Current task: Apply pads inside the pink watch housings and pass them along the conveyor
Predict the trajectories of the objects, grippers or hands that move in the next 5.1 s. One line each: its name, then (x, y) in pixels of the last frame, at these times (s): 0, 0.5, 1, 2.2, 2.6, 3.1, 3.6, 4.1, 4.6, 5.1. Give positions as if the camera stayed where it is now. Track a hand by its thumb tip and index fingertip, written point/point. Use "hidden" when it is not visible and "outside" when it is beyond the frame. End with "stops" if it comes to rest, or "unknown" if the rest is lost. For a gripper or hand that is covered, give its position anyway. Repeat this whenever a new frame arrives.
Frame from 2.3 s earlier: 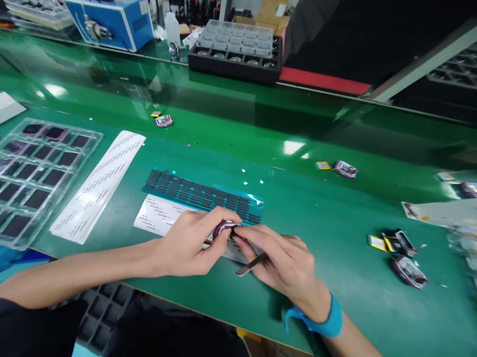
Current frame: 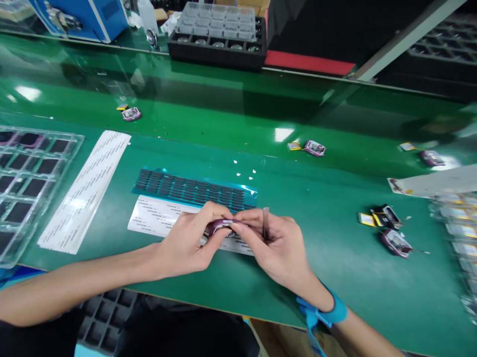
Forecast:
pink watch housing with battery: (221, 227) (235, 245) (237, 243) (224, 230) (223, 229) (224, 230) (222, 217) (241, 231) (237, 239) (242, 250)
metal tweezers: (266, 224) (299, 221) (298, 223) (291, 228) (288, 223) (290, 225) (369, 239) (291, 207) (285, 206) (305, 204)
left hand: (225, 227)/(230, 222) (232, 241)/(244, 237) (231, 239)/(243, 235) (237, 243)/(242, 219) (237, 242)/(240, 220) (237, 244)/(240, 220) (225, 213)/(231, 205) (230, 221)/(244, 206) (235, 223)/(248, 209) (236, 241)/(246, 240)
right hand: (230, 221)/(228, 224) (288, 208)/(270, 226) (282, 214)/(269, 228) (278, 213)/(254, 227) (274, 211)/(251, 224) (276, 211)/(252, 225) (307, 218)/(286, 214) (277, 208)/(263, 207) (278, 204)/(265, 200) (281, 192)/(267, 186)

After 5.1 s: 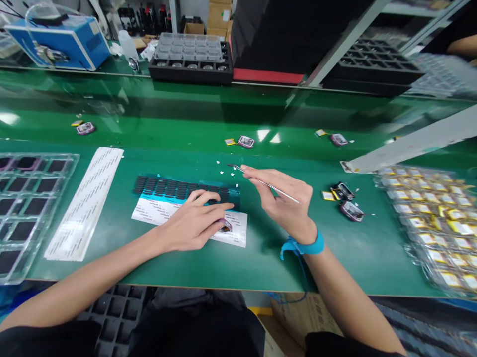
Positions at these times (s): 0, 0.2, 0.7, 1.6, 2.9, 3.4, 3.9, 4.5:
pink watch housing with battery: (225, 224) (211, 179) (207, 184) (192, 185) (190, 184) (196, 161) (172, 136) (172, 136)
pink watch housing with battery: (246, 142) (246, 142) (246, 142) (246, 142) (246, 142) (246, 142) (221, 140) (214, 142)
metal tweezers: (268, 185) (277, 181) (256, 241) (243, 243) (254, 231) (263, 218) (259, 215) (254, 215)
left hand: (225, 226)/(234, 225) (201, 189)/(208, 188) (211, 192)/(207, 196) (213, 200)/(194, 203) (211, 197)/(207, 185) (194, 160)/(195, 150) (216, 143)/(217, 136) (211, 148)/(213, 138)
right hand: (252, 180)/(240, 176) (263, 177)/(253, 171) (240, 230)/(227, 224) (231, 230)/(219, 228) (237, 221)/(220, 214) (244, 207)/(236, 197) (246, 207)/(236, 198) (241, 208)/(231, 200)

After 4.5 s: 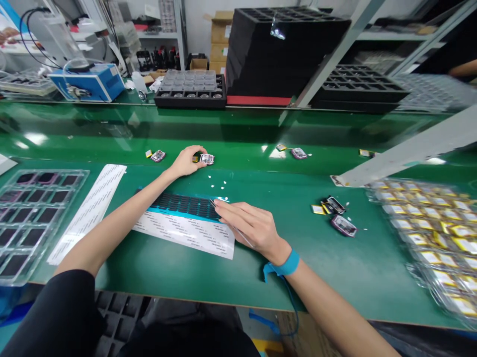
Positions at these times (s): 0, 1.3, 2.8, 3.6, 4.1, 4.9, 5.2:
pink watch housing with battery: (206, 159) (206, 255) (197, 232) (198, 235) (198, 235) (193, 230) (192, 230)
metal tweezers: (234, 225) (245, 196) (229, 208) (221, 210) (221, 211) (236, 213) (232, 216)
left hand: (205, 164)/(207, 155) (197, 248)/(215, 245) (205, 246)/(212, 231) (207, 249)/(214, 237) (205, 246)/(215, 238) (195, 227)/(211, 226) (193, 229)/(210, 226)
right hand: (224, 218)/(212, 210) (237, 187)/(232, 204) (217, 206)/(218, 219) (208, 208)/(210, 222) (209, 209)/(209, 223) (225, 210)/(214, 213) (219, 213)/(208, 211)

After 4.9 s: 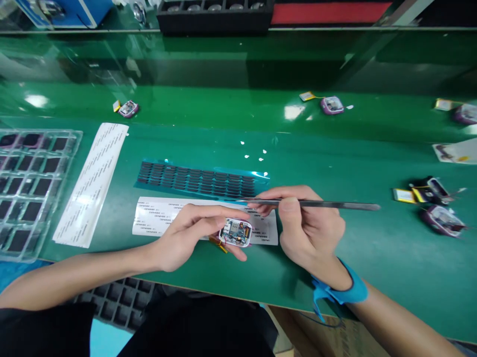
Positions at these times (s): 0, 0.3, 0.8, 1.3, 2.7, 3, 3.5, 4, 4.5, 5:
pink watch housing with battery: (236, 232) (237, 234) (237, 233) (207, 128) (160, 91) stops
pink watch housing with battery: (332, 105) (332, 105) (332, 105) (332, 105) (285, 111) (213, 203) (210, 210) (208, 212) stops
metal tweezers: (306, 203) (297, 207) (287, 206) (302, 194) hidden (242, 243) (241, 232) (242, 242) (232, 233) (255, 231)
left hand: (229, 218)/(255, 219) (228, 221)/(256, 219) (241, 226)/(258, 223) (209, 127)/(213, 120) (207, 190)/(221, 160) (215, 198)/(228, 192) (209, 212)/(221, 197) (206, 211)/(220, 202) (204, 210)/(220, 200) (216, 211)/(215, 213)
right hand: (285, 197)/(258, 198) (271, 201)/(251, 196) (266, 203)/(248, 196) (279, 187)/(260, 184) (268, 120)/(285, 109) (211, 230)/(214, 208) (231, 209)/(221, 207) (240, 212)/(218, 213) (239, 212)/(214, 211) (236, 206)/(221, 208)

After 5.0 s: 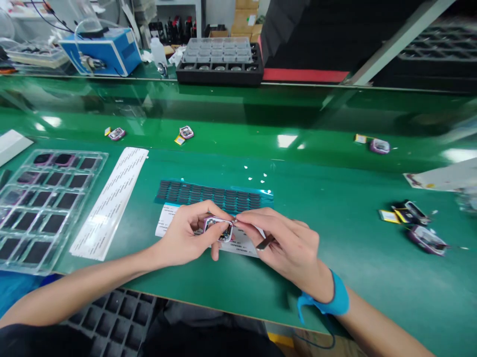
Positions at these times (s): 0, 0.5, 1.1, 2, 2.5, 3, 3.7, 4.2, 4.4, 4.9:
metal tweezers: (265, 242) (258, 255) (262, 253) (263, 246) (262, 245) (257, 244) (251, 244) (250, 240) (253, 249) (238, 257)
left hand: (230, 224)/(228, 226) (238, 227)/(229, 225) (238, 228)/(230, 226) (234, 229)/(230, 223) (231, 227)/(230, 222) (230, 223)/(230, 215) (228, 220)/(223, 216) (228, 220)/(220, 217) (225, 221)/(219, 217) (224, 230)/(220, 228)
right hand: (247, 221)/(235, 222) (242, 229)/(229, 218) (240, 227)/(226, 219) (239, 225)/(230, 221) (239, 223)/(231, 220) (280, 181)/(270, 167) (253, 223)/(232, 214) (253, 220)/(231, 217) (252, 227)/(229, 216) (246, 233)/(224, 211)

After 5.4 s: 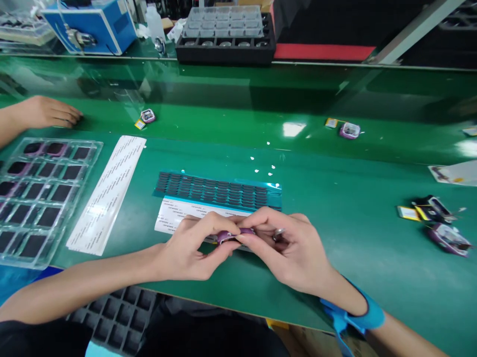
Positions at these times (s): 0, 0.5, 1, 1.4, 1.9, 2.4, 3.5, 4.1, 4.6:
pink watch housing with battery: (233, 235) (250, 272) (245, 262) (243, 260) (241, 261) (237, 226) (234, 226) (232, 224) (271, 233)
metal tweezers: (278, 236) (381, 245) (350, 245) (347, 244) (410, 222) (287, 210) (284, 214) (332, 210) (328, 209)
left hand: (235, 240)/(240, 234) (242, 267)/(251, 273) (237, 255)/(255, 252) (236, 254)/(258, 249) (244, 264)/(260, 268) (242, 245)/(254, 211) (235, 232)/(247, 213) (230, 215)/(241, 219) (260, 229)/(276, 224)
right hand: (234, 231)/(237, 236) (380, 223)/(328, 232) (329, 237)/(315, 256) (330, 241)/(312, 250) (385, 210)/(352, 211) (269, 203)/(255, 218) (259, 209)/(245, 223) (318, 206)/(309, 228) (317, 208)/(300, 222)

